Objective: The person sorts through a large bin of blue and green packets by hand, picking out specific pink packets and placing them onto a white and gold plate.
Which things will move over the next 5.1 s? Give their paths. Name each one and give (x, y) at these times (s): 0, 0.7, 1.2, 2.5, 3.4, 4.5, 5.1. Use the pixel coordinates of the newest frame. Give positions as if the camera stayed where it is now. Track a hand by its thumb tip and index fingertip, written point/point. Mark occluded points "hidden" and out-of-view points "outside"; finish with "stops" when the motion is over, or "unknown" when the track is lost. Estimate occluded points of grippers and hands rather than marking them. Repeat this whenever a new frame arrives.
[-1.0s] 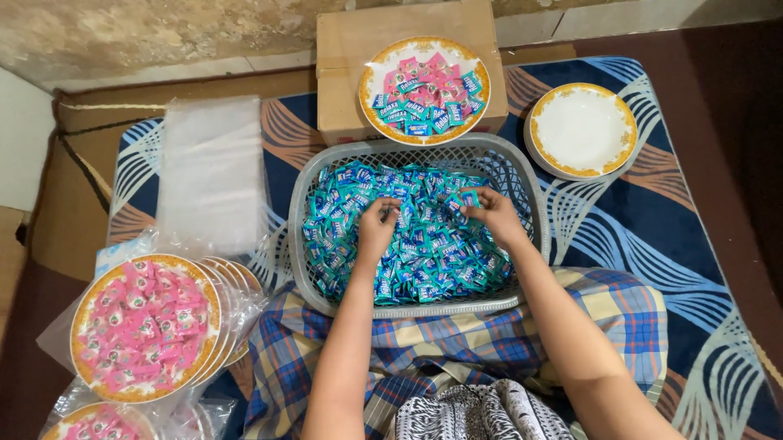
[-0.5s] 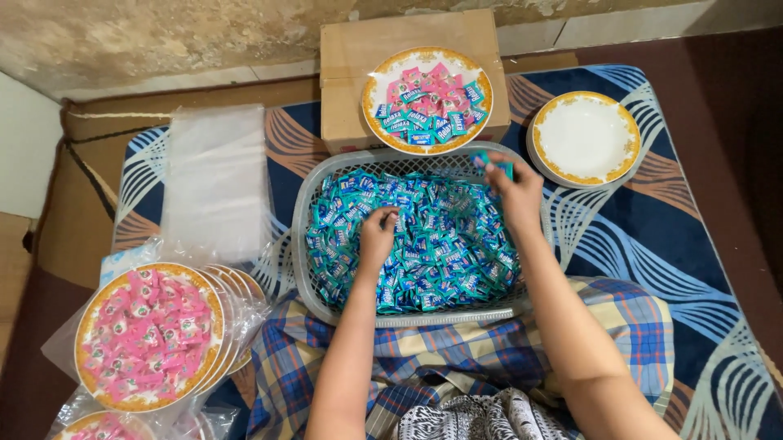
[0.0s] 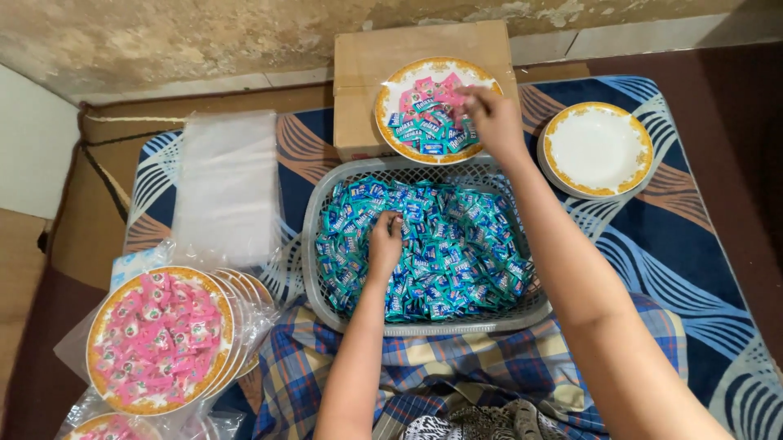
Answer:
teal and blue candy packets: (469, 110) (492, 106) (492, 106) (492, 106) (492, 106) (492, 106) hidden
teal and blue candy packets: (396, 226) (395, 232) (423, 159) (441, 119) hidden hidden hidden
teal and blue candy packet: hidden hidden hidden hidden hidden (394, 184) (426, 113)
teal and blue candy packet: hidden hidden hidden hidden hidden (505, 182) (483, 110)
left hand: (398, 219)/(404, 220) (399, 222)/(400, 223) (413, 146)/(414, 150) (439, 133)/(446, 118) (458, 274)/(460, 247) (404, 177)/(391, 175) (422, 121)/(416, 120)
right hand: (469, 103)/(458, 94) (501, 117)/(495, 96) (495, 275)/(483, 265) (487, 279)/(480, 272) (477, 263)/(475, 239) (517, 173)/(512, 184) (483, 111)/(485, 109)

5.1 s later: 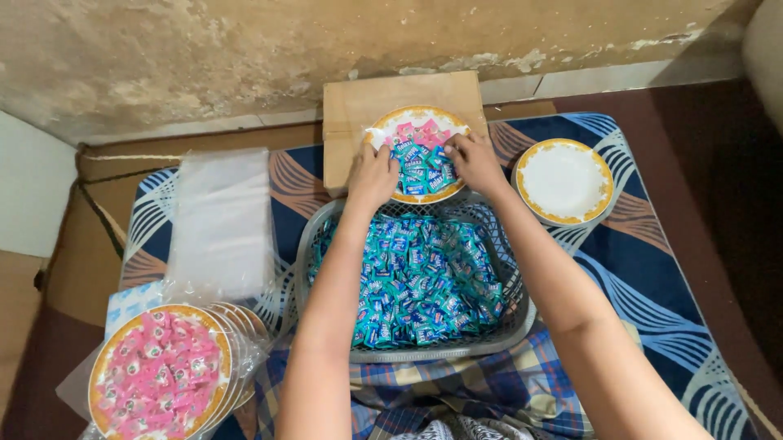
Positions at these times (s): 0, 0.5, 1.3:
teal and blue candy packet: (447, 150) (465, 148) (466, 148)
left hand: (391, 161)/(387, 160) (385, 167)/(396, 157) (381, 149)/(389, 145)
right hand: (446, 151)/(448, 149) (464, 152)/(464, 143) (473, 155)/(471, 143)

